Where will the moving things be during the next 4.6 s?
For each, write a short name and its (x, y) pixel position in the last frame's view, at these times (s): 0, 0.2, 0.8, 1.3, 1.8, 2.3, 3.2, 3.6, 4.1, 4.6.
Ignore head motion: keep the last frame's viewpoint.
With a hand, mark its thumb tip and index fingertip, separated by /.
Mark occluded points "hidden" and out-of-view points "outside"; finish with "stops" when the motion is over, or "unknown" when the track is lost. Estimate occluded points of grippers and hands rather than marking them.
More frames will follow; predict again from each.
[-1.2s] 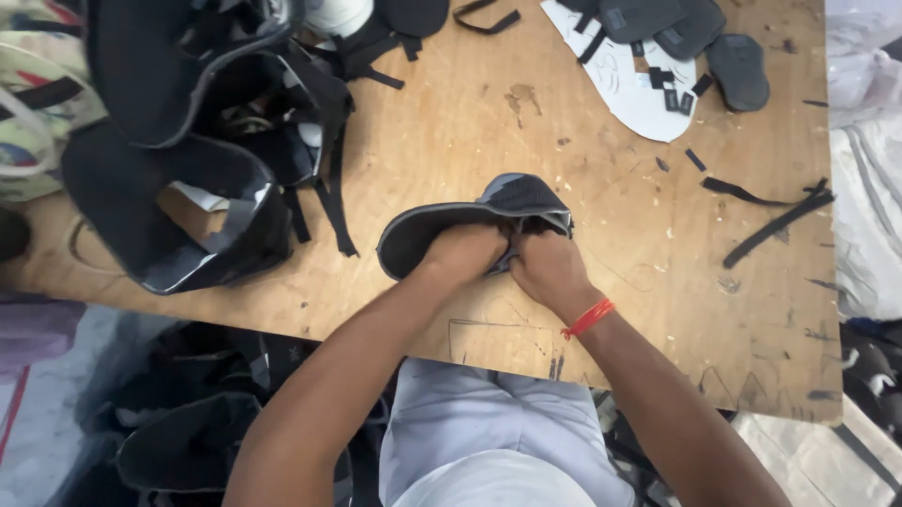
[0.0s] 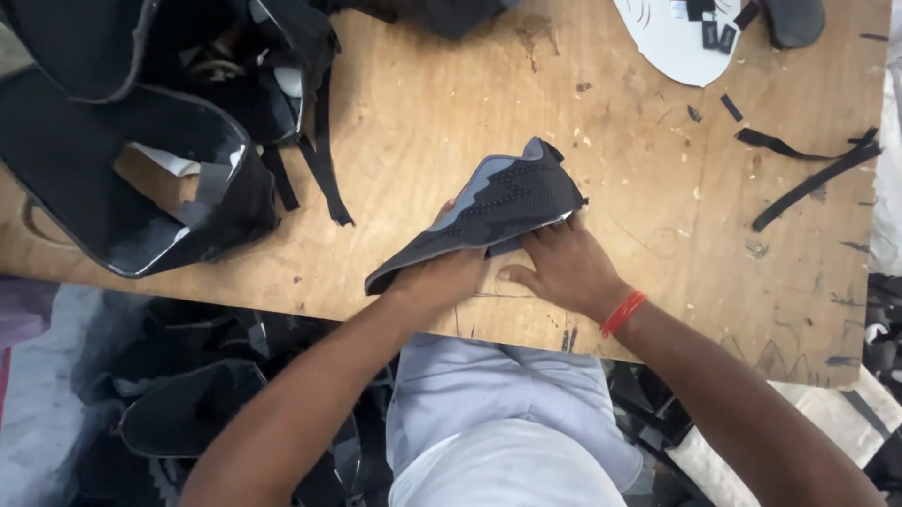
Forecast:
black and grey shoe upper: (486, 214) (488, 206) (506, 190) (505, 190) (464, 227) (519, 200) (539, 190) (541, 186) (534, 191) (523, 204)
left hand: (489, 248)/(497, 203) (492, 244)/(496, 190) (489, 243)/(489, 200) (532, 292)/(522, 249) (533, 283)/(523, 235) (495, 238)/(496, 221) (492, 223)/(490, 191) (479, 240)/(497, 208) (489, 253)/(496, 220) (516, 280)/(493, 255)
right hand: (503, 276)/(516, 224) (500, 290)/(509, 219) (523, 252)/(516, 212) (505, 244)/(501, 220) (524, 205)/(513, 166) (504, 282)/(491, 248) (508, 223)/(522, 185) (529, 199)/(527, 188) (543, 216)/(539, 205) (547, 234)/(545, 224)

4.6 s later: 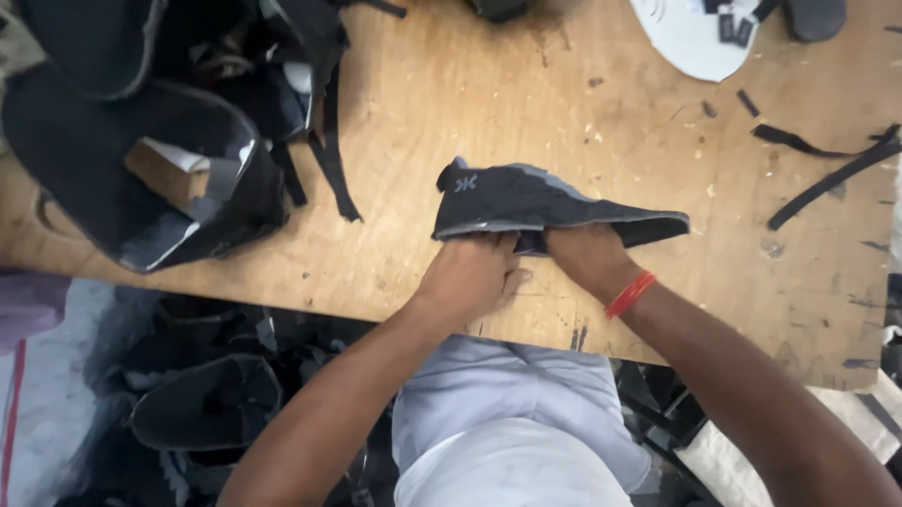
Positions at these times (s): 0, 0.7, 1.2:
black and grey shoe upper: (536, 204) (538, 195) (553, 182)
left hand: (528, 281)/(505, 256) (561, 290)/(534, 216) (571, 324)/(555, 252)
right hand: (560, 233)/(558, 223) (554, 256)/(532, 241) (520, 242)/(505, 225)

